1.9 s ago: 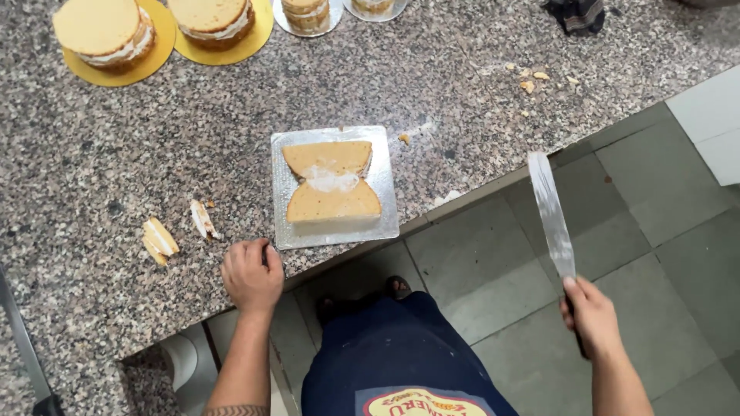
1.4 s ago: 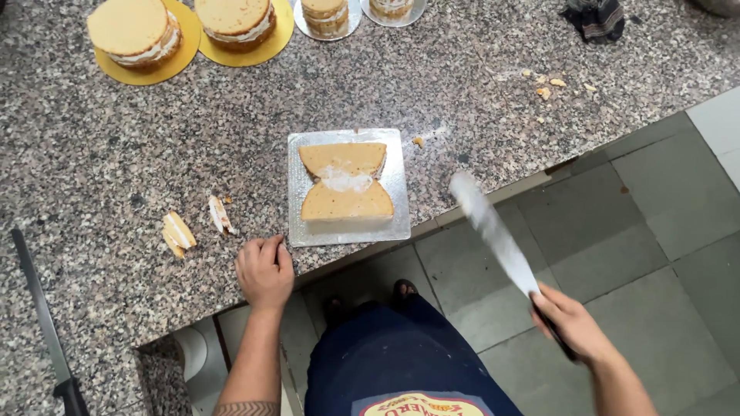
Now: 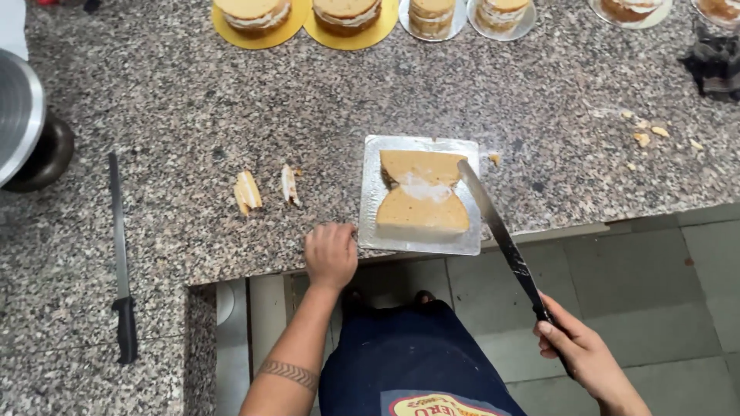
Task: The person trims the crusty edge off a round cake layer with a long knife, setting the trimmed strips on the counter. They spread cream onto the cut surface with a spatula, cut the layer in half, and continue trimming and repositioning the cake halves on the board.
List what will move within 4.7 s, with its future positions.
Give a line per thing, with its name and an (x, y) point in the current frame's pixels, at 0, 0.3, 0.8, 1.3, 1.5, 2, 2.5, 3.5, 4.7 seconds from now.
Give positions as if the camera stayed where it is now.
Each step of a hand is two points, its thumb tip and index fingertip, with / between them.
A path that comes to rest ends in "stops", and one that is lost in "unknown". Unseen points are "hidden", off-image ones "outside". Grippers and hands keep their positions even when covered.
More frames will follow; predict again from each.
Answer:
metal icing spatula with black handle: (515, 260) (488, 247) (490, 236) (542, 225) (552, 272) (583, 291) (580, 239) (574, 141) (527, 105)
left hand: (351, 237)/(351, 228) (354, 236)/(351, 228) (355, 234)/(351, 226) (354, 234)/(351, 227) (356, 232)/(354, 225) (360, 233)/(358, 225) (359, 239)/(356, 230) (352, 227)/(347, 217) (307, 381)/(297, 376)
right hand: (544, 326)/(539, 297) (530, 314)/(528, 281) (534, 309)/(529, 274) (534, 297)/(547, 271) (551, 347)/(558, 322) (600, 364)/(600, 343) unknown

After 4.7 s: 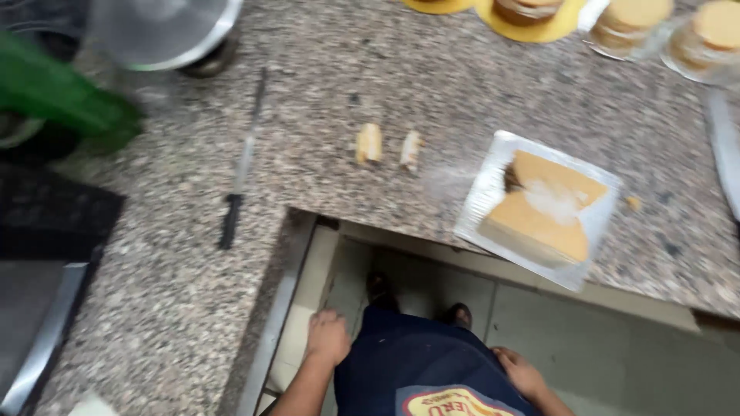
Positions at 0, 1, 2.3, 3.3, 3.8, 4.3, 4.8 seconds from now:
long serrated knife with black handle: (245, 159) (260, 157) (281, 250) (469, 246) (480, 228) (462, 258) (441, 250)
dark crumpled cloth: outside outside outside (622, 170) (597, 149) (574, 118) (657, 139)
left hand: (356, 329)/(347, 320) (249, 225)/(234, 206) (300, 258)/(288, 264) (454, 299)/(450, 261) (468, 308)/(461, 270) (474, 340)/(457, 302) (433, 345)/(422, 307)
right hand: (499, 350)/(492, 348) (459, 265)/(482, 230) (569, 352)/(581, 325) (652, 169)/(615, 147) (587, 166)/(601, 125) (558, 131)/(576, 101) (642, 154)/(663, 121)

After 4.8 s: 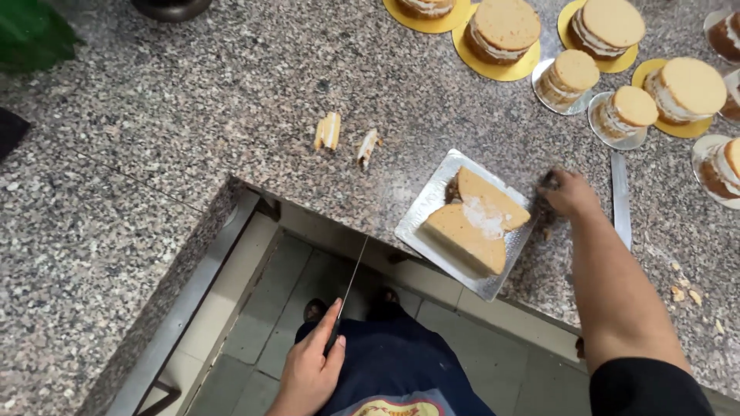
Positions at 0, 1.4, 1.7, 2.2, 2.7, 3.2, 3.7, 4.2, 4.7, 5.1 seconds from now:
long serrated knife with black handle: (363, 248) (422, 238) (423, 236) (420, 239) (419, 239) (418, 240) (414, 244) (414, 240) (420, 228) (417, 231)
dark crumpled cloth: (549, 181) hidden hidden hidden hidden (664, 259) (664, 259) hidden hidden hidden
left hand: (342, 339)/(336, 300) (388, 311)/(391, 273) (389, 310)/(393, 272) (387, 310)/(391, 272) (386, 311)/(390, 273) (385, 309)/(391, 272) (380, 314)/(385, 278) (382, 306)/(387, 271) (389, 292)/(393, 259) (385, 296)/(390, 263)
right hand: (538, 192)/(556, 168) (471, 178)/(473, 175) (469, 178)/(473, 175) (472, 179)/(477, 173) stops

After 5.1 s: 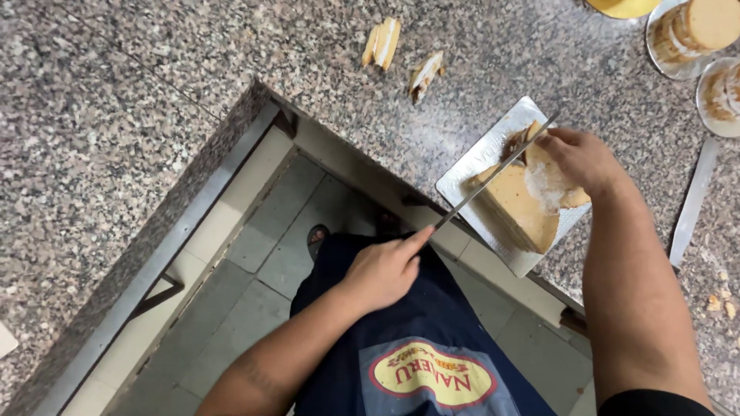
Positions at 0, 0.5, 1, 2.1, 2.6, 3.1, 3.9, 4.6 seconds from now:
long serrated knife with black handle: (471, 196) (478, 188) (476, 187) (425, 144) (451, 126) (441, 161) (418, 111) (415, 134)
square silver cake board: (519, 187) (519, 187) (519, 187) (519, 187) (519, 187) (519, 187) (514, 201) (531, 201)
sponge cake halves joined with cream: (533, 188) (533, 188) (533, 188) (533, 188) (533, 188) (533, 188) (528, 202) (553, 198)
small cake corner offcut: hidden (519, 133) (519, 133) (478, 68) (474, 52) stops
small cake corner offcut: hidden (476, 176) (476, 176) (452, 104) (454, 90) stops
left hand: (416, 260)/(430, 225) (428, 249)/(440, 215) (427, 247)/(440, 213) (393, 200)/(399, 164) (396, 197)/(405, 160) (389, 214)/(401, 184) (372, 182)/(380, 145) (371, 190)/(381, 156)
right hand: (542, 143)/(548, 137) (540, 143)/(548, 135) (542, 144)/(549, 135) (583, 145)/(590, 125) (439, 297)/(424, 267) (442, 272)/(435, 262) (463, 242)/(443, 234) (489, 244)/(477, 231)

